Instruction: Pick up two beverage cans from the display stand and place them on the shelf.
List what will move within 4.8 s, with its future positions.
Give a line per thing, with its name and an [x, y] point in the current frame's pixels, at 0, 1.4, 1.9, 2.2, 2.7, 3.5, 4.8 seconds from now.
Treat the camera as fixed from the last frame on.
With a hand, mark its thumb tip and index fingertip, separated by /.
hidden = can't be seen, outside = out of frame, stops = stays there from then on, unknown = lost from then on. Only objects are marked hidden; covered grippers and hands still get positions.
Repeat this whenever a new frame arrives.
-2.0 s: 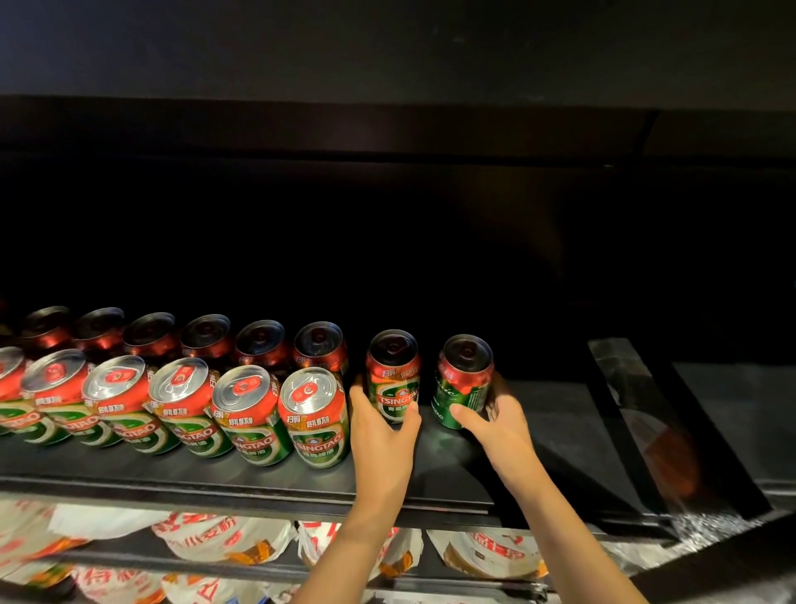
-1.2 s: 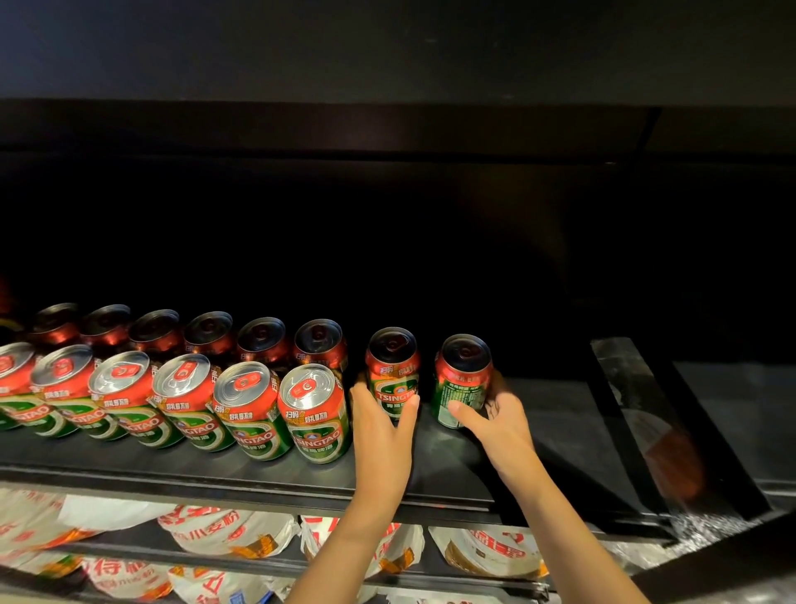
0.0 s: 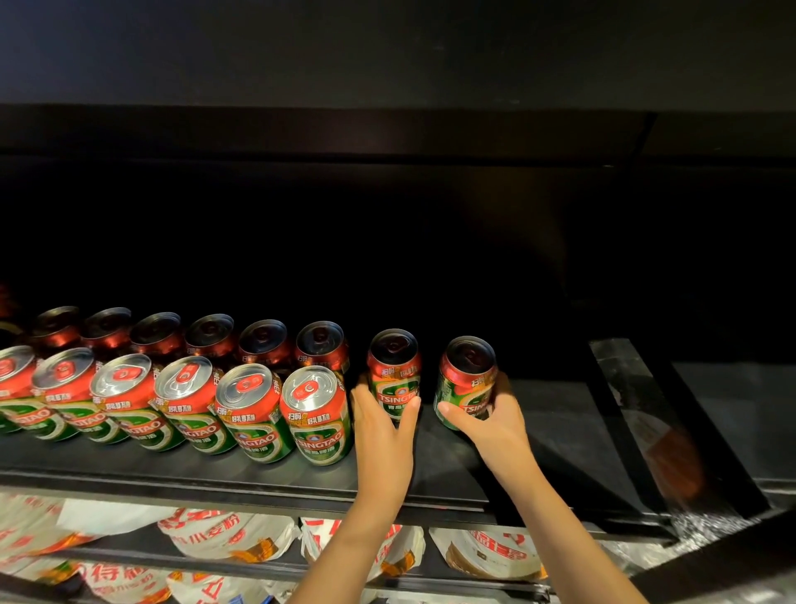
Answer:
red and green Tsingtao can: [394, 374] [389, 375] [381, 374] stops
red and green Tsingtao can: [466, 380] [447, 371] [438, 371] [435, 370] [434, 370] [435, 369] hidden
left hand: [415, 397]/[388, 389] [412, 404]/[368, 389] [398, 407]/[355, 391] [393, 407]/[351, 390] [400, 423]/[356, 396] [410, 421]/[356, 391] unknown
right hand: [436, 411]/[464, 376] [427, 405]/[450, 363] [424, 410]/[438, 373] [422, 411]/[437, 386] [421, 409]/[436, 374] [419, 407]/[436, 381] unknown

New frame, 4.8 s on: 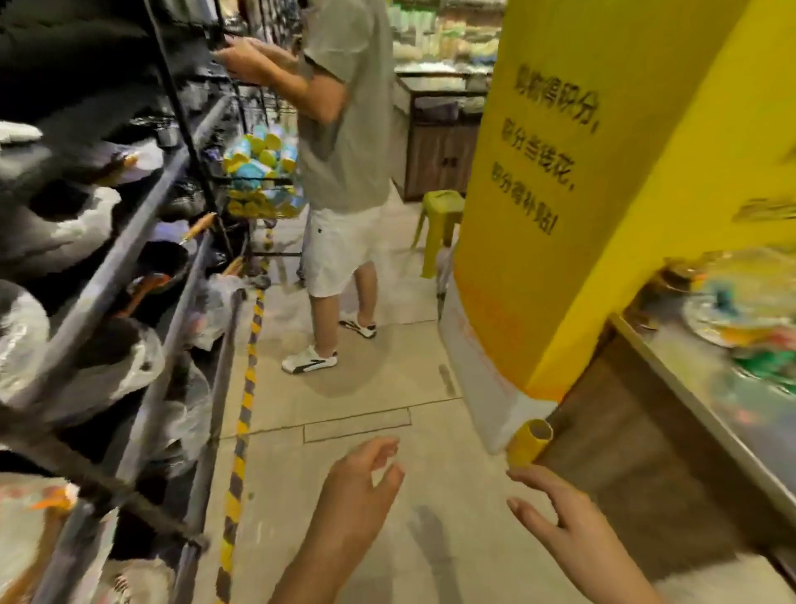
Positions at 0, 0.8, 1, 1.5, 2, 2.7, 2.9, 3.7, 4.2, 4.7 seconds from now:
red and green Tsingtao can: hidden [765, 352] [765, 352] [765, 352] [765, 352] outside outside [660, 603] outside outside
red and green Tsingtao can: hidden outside outside outside outside outside outside [657, 482] outside [93, 530]
left hand: [400, 459]/[405, 434] [718, 406]/[725, 401] [744, 367]/[749, 361] [779, 358]/[766, 342] [792, 359]/[776, 329] outside outside [764, 593]/[615, 562] outside outside
right hand: [502, 500]/[501, 475] outside outside outside outside outside outside [727, 508]/[639, 460] outside [93, 578]/[45, 525]

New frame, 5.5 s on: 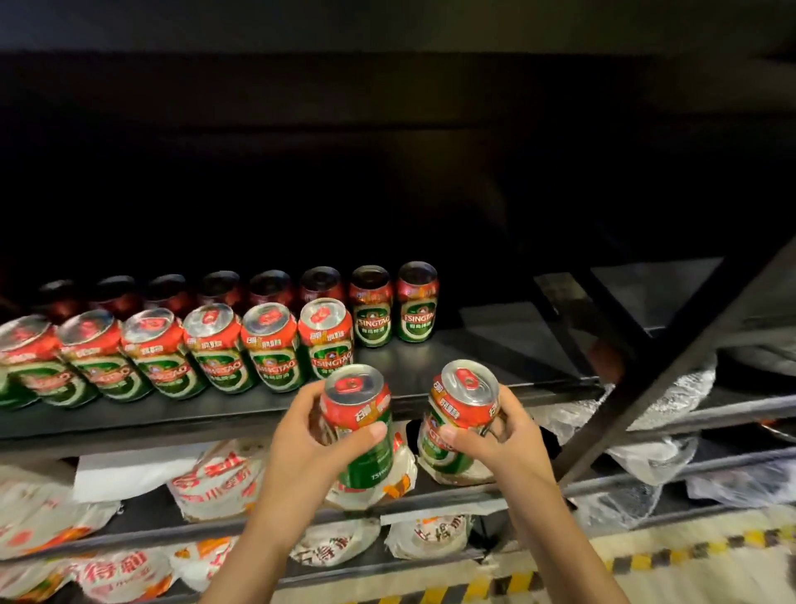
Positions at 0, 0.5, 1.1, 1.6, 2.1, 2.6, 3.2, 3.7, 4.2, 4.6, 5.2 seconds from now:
red and green Tsingtao can: [358, 426] [394, 360] [392, 344] [391, 349] [388, 355] [388, 352] [387, 349] [383, 345] stops
red and green Tsingtao can: [456, 417] [452, 352] [442, 330] [443, 333] [442, 335] [441, 338] [441, 336] [435, 336] stops
left hand: [395, 433]/[358, 384] [422, 371]/[393, 326] [420, 352]/[395, 320] [411, 378]/[370, 328] [413, 373]/[364, 343] [408, 376]/[365, 347] [403, 376]/[367, 350] [400, 372]/[363, 353] [396, 366]/[364, 352] [395, 367]/[361, 353] [382, 400]/[364, 368]
right hand: [435, 443]/[457, 389] [435, 372]/[450, 330] [434, 349]/[441, 307] [427, 367]/[442, 322] [426, 368]/[441, 325] [427, 369]/[438, 328] [429, 368]/[441, 327] [425, 368]/[442, 325] [421, 364]/[437, 323] [420, 364]/[436, 323] [439, 389]/[464, 350]

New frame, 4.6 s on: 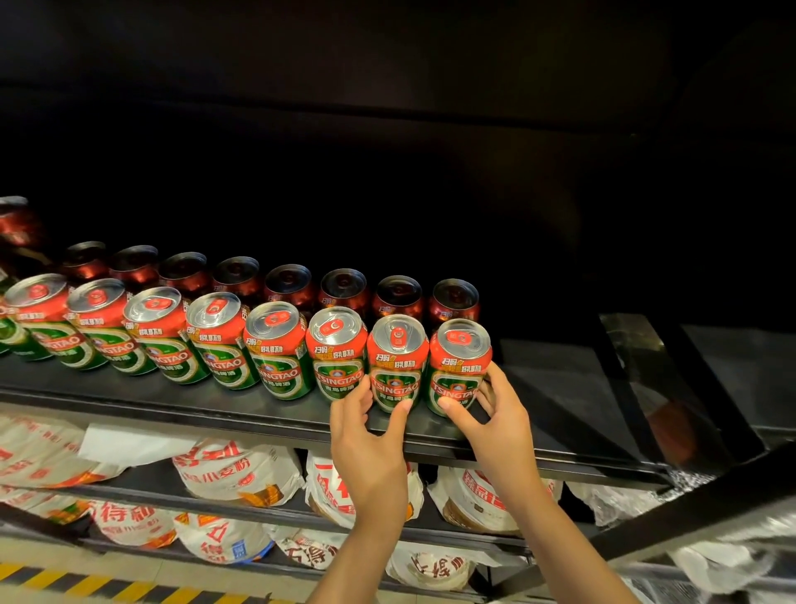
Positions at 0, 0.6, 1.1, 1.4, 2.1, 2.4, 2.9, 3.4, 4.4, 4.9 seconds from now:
left hand: [408, 399]/[372, 375] [385, 435]/[373, 391] outside unknown
right hand: [438, 401]/[467, 355] [453, 440]/[494, 397] outside unknown

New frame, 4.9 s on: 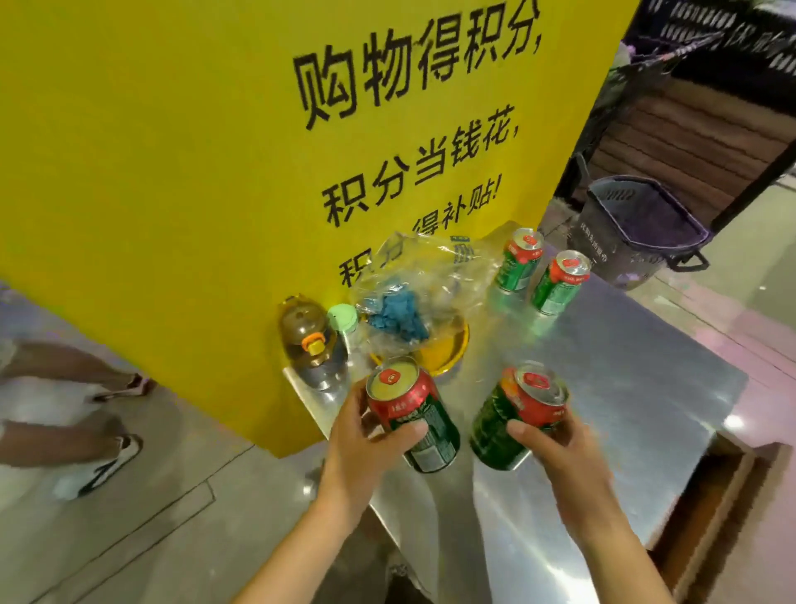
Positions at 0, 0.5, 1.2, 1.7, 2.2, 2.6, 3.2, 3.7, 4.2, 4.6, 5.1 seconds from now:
red and green Tsingtao can: [413, 416] outside hidden hidden hidden hidden hidden hidden hidden hidden hidden
red and green Tsingtao can: [517, 417] outside hidden hidden hidden hidden hidden hidden hidden hidden hidden
right hand: [504, 438]/[516, 382] outside unknown

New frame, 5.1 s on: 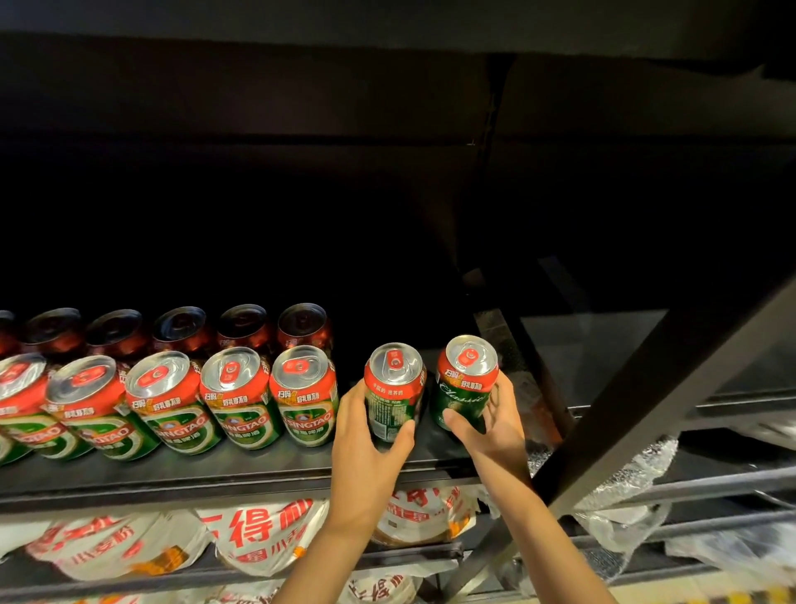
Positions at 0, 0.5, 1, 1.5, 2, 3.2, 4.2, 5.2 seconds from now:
red and green Tsingtao can: [393, 392] [394, 391] [394, 392] [392, 389] [389, 387] [388, 379] [376, 366] [371, 344]
red and green Tsingtao can: [464, 382] [464, 381] [463, 379] [462, 380] [462, 383] [454, 372] [432, 361] [427, 341]
left hand: [410, 422]/[379, 374] [417, 424]/[377, 378] [422, 424]/[373, 382] [412, 421]/[374, 376] [412, 422]/[365, 371] [392, 414]/[358, 371] [394, 392]/[347, 368] [390, 376]/[343, 359]
right hand: [442, 418]/[473, 366] [441, 414]/[488, 360] [436, 415]/[474, 366] [427, 415]/[475, 365] [430, 417]/[478, 365] [440, 407]/[473, 362] [418, 397]/[447, 359] [412, 376]/[441, 336]

